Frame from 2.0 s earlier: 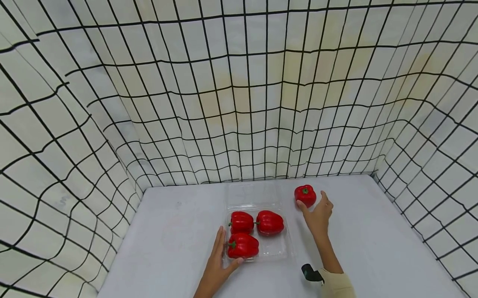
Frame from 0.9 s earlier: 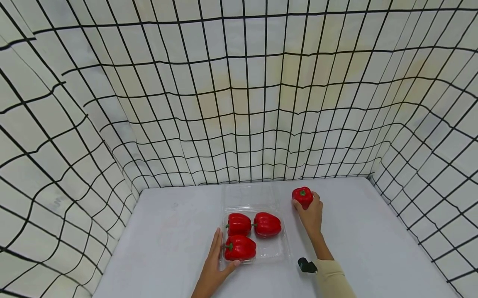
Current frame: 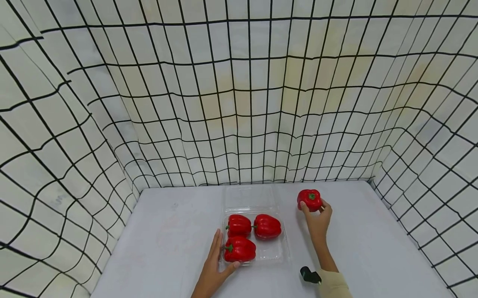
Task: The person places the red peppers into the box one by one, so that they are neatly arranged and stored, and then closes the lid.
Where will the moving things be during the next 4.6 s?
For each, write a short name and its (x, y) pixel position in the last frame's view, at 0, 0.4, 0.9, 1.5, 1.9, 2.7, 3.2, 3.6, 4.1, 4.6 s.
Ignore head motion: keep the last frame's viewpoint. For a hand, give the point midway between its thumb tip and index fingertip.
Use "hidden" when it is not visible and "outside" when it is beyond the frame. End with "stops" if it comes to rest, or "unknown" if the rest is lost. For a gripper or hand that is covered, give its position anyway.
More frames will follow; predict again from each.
red bell pepper: (309, 200) (309, 203) (306, 210) (298, 214) (285, 220) (272, 238) (270, 244) stops
right hand: (301, 200) (301, 203) (297, 205) (292, 207) (279, 216) (261, 235) (257, 243) stops

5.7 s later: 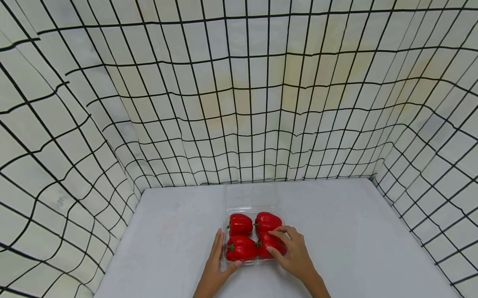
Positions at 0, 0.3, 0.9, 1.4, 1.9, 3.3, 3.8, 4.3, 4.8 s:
right hand: (260, 240) (259, 239) (261, 237) (278, 214) (278, 206) (273, 201) (278, 207) (275, 212) (280, 223)

